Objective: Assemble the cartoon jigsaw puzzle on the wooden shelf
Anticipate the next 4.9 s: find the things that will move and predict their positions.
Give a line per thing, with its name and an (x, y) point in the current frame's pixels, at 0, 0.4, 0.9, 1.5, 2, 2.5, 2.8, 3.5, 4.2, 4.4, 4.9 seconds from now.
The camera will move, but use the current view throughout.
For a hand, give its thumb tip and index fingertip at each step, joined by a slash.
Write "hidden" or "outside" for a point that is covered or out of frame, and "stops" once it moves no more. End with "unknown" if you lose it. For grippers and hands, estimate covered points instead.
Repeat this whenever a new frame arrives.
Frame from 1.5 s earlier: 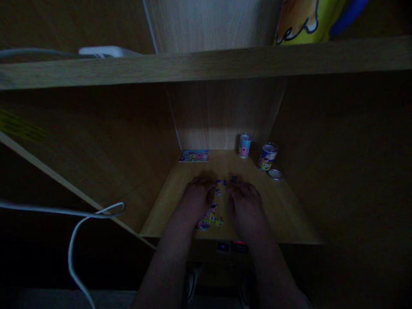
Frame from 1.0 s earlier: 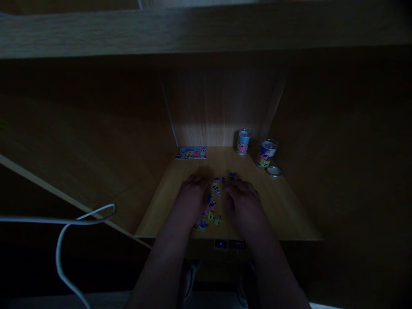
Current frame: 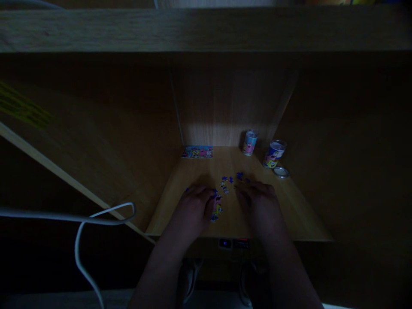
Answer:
partly assembled cartoon jigsaw puzzle: (213, 207) (222, 205) (224, 206) (224, 205) (225, 207) (220, 203) (215, 201) (199, 193) stops
yellow and pink jigsaw chunk: hidden hidden hidden hidden (231, 210) (233, 203) (234, 201) (234, 195) (226, 189) (228, 193) (231, 194)
left hand: (214, 200)/(217, 200) (222, 202)/(227, 198) (226, 205)/(230, 204) (223, 204)/(223, 190) (227, 203)/(228, 201) (222, 200)/(223, 199) (231, 198)/(229, 192) (230, 202)/(233, 206) (222, 192)/(226, 197) (226, 196)/(231, 201) (230, 198)/(233, 201)
right hand: (240, 192)/(238, 191) (229, 201)/(229, 197) (234, 198)/(229, 187) (232, 201)/(232, 197) (235, 199)/(233, 202) (241, 193)/(239, 197) (242, 193)/(241, 195) (241, 191)/(240, 192) (236, 192)/(231, 189) (233, 194)/(230, 193) (236, 192)/(234, 197)

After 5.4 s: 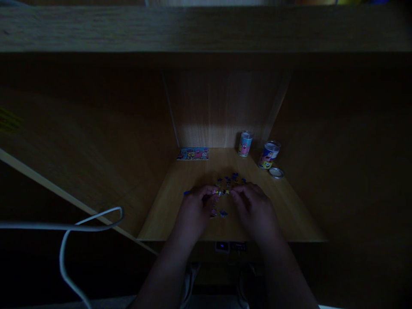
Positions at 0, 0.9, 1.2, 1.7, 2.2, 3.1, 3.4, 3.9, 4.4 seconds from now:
partly assembled cartoon jigsaw puzzle: (187, 196) (187, 196) (187, 196) (187, 196) (196, 203) (207, 203) (207, 202) (207, 202) (208, 206)
left hand: (215, 196)/(219, 192) (221, 198)/(224, 196) (216, 193)/(217, 193) (212, 194)/(218, 191) (202, 202)/(209, 199) (215, 206)/(207, 193) (214, 205)/(208, 193) (215, 206)/(210, 194) (217, 211)/(213, 199)
right hand: (233, 193)/(230, 196) (230, 196)/(229, 200) (235, 194)/(233, 197) (226, 201)/(222, 200) (222, 204)/(227, 212) (223, 205)/(218, 199) (223, 205)/(218, 198) (223, 205)/(217, 196) (223, 205)/(216, 194)

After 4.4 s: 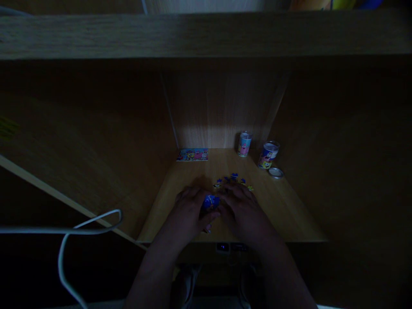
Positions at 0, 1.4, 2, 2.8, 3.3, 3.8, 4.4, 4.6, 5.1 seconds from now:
partly assembled cartoon jigsaw puzzle: (207, 207) (207, 210) (201, 204) (179, 202) stops
blue and pink jigsaw chunk: (216, 203) (217, 207) (222, 205) (222, 195) (222, 194) hidden hidden hidden hidden
left hand: (216, 212)/(212, 200) (220, 222)/(218, 205) (211, 207)/(204, 192) (214, 199)/(218, 201) (209, 197)/(213, 199) (210, 197)/(218, 197) (216, 203)/(222, 201) (214, 202)/(219, 201) (214, 204)/(222, 204)
right hand: (223, 206)/(215, 195) (223, 208)/(223, 209) (227, 200)/(225, 201) (232, 195)/(231, 196) (247, 192)/(244, 192) (252, 195)/(246, 186) (227, 200)/(224, 203) stops

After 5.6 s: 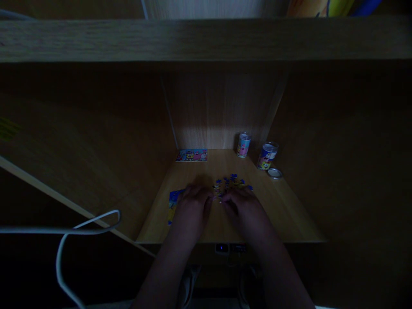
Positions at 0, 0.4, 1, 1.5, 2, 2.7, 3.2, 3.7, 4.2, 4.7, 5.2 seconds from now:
partly assembled cartoon jigsaw puzzle: (176, 204) (183, 206) (209, 214) (210, 218) (210, 215) (210, 217) (209, 219) (204, 215) (208, 217) stops
left hand: (210, 199)/(214, 199) (194, 201)/(200, 187) (210, 206)/(214, 206) (215, 211)/(219, 209) (208, 206)/(215, 206) (211, 207)/(218, 208) (211, 206)/(213, 204) (195, 192)/(200, 191) (208, 202)/(212, 204) (206, 200)/(210, 201) (209, 199)/(211, 200)
right hand: (225, 203)/(223, 204) (223, 203)/(220, 201) (224, 206)/(217, 197) (224, 206)/(222, 202) (227, 201)/(220, 197) (221, 209)/(220, 205) (220, 209)/(221, 211) (222, 205)/(220, 208) (223, 203)/(221, 198) (218, 212)/(217, 207) (217, 214)/(217, 208)

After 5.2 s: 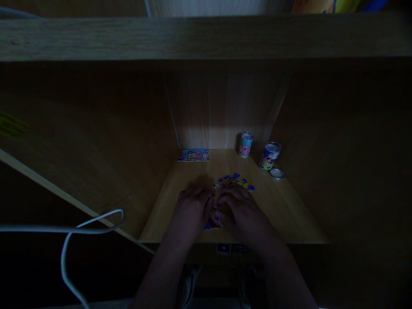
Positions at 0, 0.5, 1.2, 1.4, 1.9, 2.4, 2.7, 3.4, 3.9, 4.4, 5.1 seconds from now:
small multicolored jigsaw chunk: hidden hidden hidden hidden hidden hidden (217, 215) (217, 215) (217, 215) (219, 207) (220, 202)
left hand: (211, 198)/(213, 200) (211, 198)/(212, 201) (211, 199)/(214, 198) (211, 199)/(214, 198) (204, 202)/(214, 193) (203, 201)/(211, 197) (199, 200)/(205, 196) (201, 200)/(206, 197) (198, 198)/(203, 195) (215, 202)/(219, 205) (218, 205)/(219, 209)
right hand: (219, 213)/(219, 208) (217, 216)/(216, 204) (225, 208)/(224, 210) (227, 202)/(224, 204) (220, 214)/(219, 214) (224, 204)/(221, 201) (216, 218)/(220, 210) (220, 213)/(223, 215) (221, 212)/(222, 215) (222, 206)/(219, 206) (225, 203)/(226, 205)

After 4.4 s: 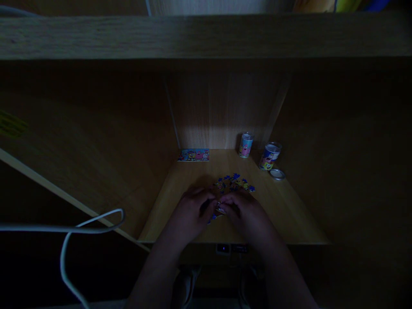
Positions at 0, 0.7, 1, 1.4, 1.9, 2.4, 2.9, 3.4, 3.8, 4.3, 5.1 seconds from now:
small multicolored jigsaw chunk: (220, 207) (220, 202) (217, 197) hidden hidden hidden hidden hidden hidden hidden hidden
left hand: (215, 202)/(219, 206) (218, 205)/(219, 209) (212, 198)/(214, 202) (209, 197)/(213, 200) (204, 203)/(213, 205) (210, 206)/(219, 211) (211, 206)/(224, 206) (212, 202)/(221, 196) (210, 200)/(218, 195) (210, 200)/(214, 204) (209, 205)/(217, 207)
right hand: (222, 206)/(219, 206) (225, 203)/(226, 205) (226, 201)/(225, 204) (226, 202)/(223, 205) (225, 203)/(219, 199) (224, 207)/(216, 209) (222, 207)/(210, 199) (230, 202)/(225, 204) (229, 204)/(219, 202) (215, 221)/(221, 215) (222, 207)/(225, 210)

